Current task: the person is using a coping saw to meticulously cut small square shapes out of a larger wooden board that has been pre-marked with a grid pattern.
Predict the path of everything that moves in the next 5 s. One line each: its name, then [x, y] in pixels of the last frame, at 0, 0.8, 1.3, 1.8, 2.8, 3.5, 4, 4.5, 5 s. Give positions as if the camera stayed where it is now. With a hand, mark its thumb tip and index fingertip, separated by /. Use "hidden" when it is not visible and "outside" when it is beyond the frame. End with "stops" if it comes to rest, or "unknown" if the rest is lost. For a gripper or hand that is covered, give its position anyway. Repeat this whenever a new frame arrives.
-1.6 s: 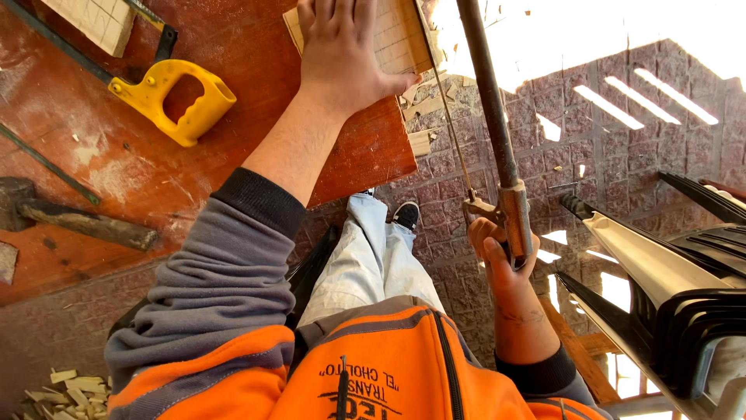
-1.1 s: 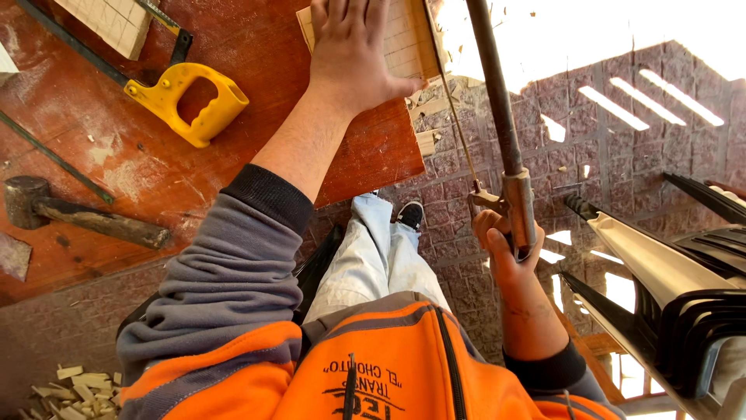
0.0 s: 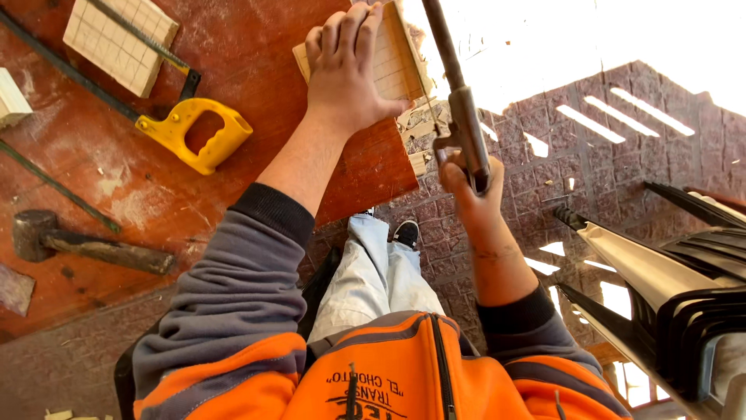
left hand: [411, 106]/[375, 13] [409, 108]/[378, 8] [404, 104]/[373, 9] [405, 109]/[380, 7] [412, 110]/[383, 11] [413, 120]/[386, 19] [410, 124]/[385, 22] [411, 124]/[385, 19] [414, 111]/outside
right hand: [447, 176]/[454, 189] [440, 183]/[447, 201] [461, 218]/[470, 229] [428, 160]/[448, 186] [460, 208]/[459, 215] [471, 135]/[473, 137] outside outside outside

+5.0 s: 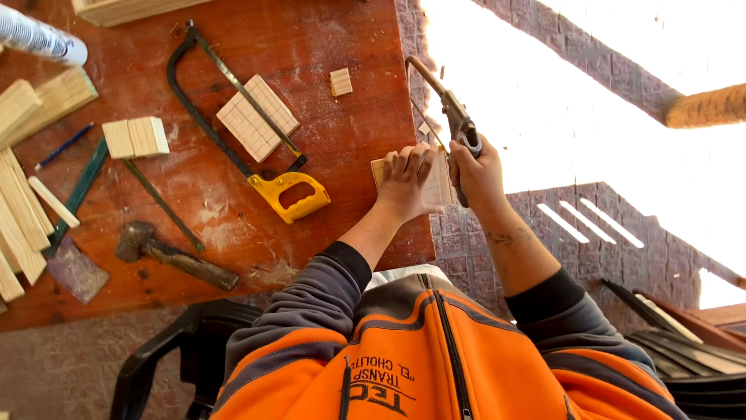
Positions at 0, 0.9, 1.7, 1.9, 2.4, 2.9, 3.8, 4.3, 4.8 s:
left hand: [440, 215]/[434, 149] [438, 221]/[436, 152] [439, 213]/[433, 147] [434, 218]/[434, 151] [422, 216]/[422, 155] stops
right hand: [453, 145]/[453, 159] [462, 106]/[460, 119] [460, 159]/[461, 183] [466, 199]/[466, 221] [443, 231]/[441, 237] [432, 237]/[430, 244] [444, 238]/[443, 249] [446, 238]/[445, 251] [444, 257]/[443, 269]

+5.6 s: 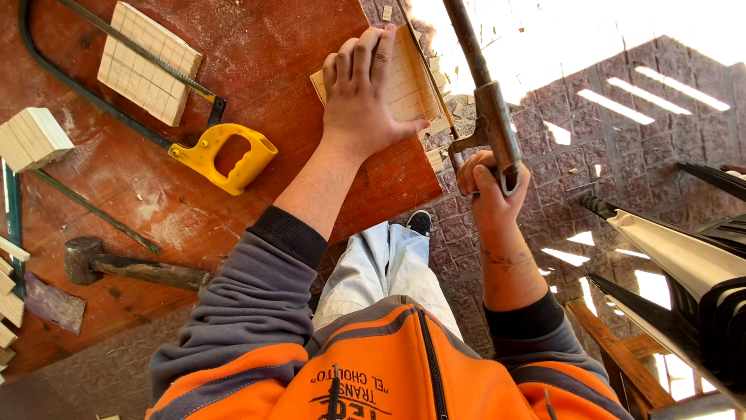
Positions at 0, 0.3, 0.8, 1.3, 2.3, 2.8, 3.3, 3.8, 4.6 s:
right hand: [476, 168]/[475, 180] [467, 171]/[466, 183] [468, 161]/[464, 176] [501, 226]/[496, 240] [500, 221]/[501, 233] [478, 177]/[475, 189] [478, 176]/[474, 191] [485, 202]/[484, 220] [494, 219]/[489, 233]

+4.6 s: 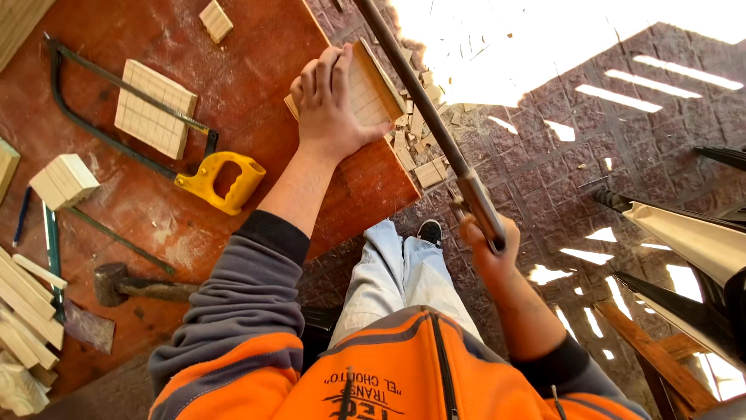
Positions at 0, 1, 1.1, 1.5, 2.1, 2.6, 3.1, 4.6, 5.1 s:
right hand: [463, 213]/[461, 228] [434, 162]/[442, 181] [440, 185]/[449, 201] [433, 176]/[433, 190] [460, 222]/[461, 235] [427, 184]/[435, 201] [439, 192]/[436, 203] [441, 165]/[438, 180] [454, 187]/[452, 197]

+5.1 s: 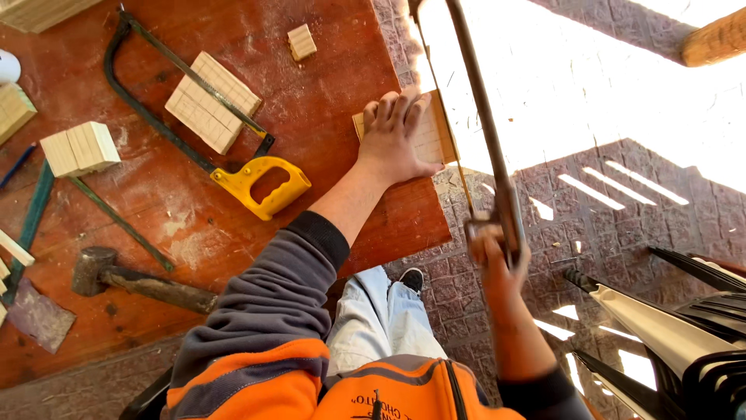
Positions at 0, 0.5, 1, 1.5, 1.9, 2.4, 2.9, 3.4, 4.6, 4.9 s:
right hand: [489, 237]/[485, 246] [498, 264]/[494, 276] [496, 278]/[493, 297] [491, 247]/[487, 266] [489, 228]/[487, 250] [500, 295]/[496, 310] [494, 269]/[487, 280] [478, 242]/[473, 243] [496, 264]/[494, 276] [488, 232]/[486, 248]

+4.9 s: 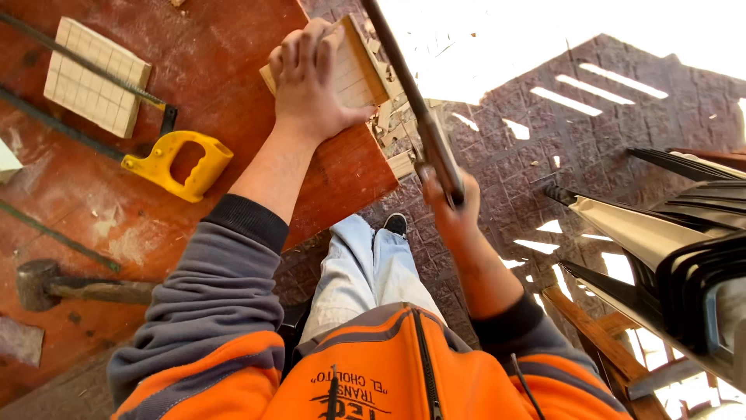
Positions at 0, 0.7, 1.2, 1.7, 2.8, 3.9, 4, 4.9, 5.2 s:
left hand: [372, 109]/[337, 32] [362, 125]/[332, 41] [365, 131]/[340, 49] [365, 138]/[346, 48] [373, 135]/[342, 47] [377, 141]/[354, 51] [380, 140]/[357, 50] [393, 126]/[351, 47] [387, 129]/[350, 47]
right hand: [430, 179]/[430, 196] [430, 142]/[450, 182] outside [350, 45]/[356, 57] outside [416, 162]/[417, 179] [423, 163]/[423, 181] [418, 173]/[415, 187] [421, 165]/[418, 180]

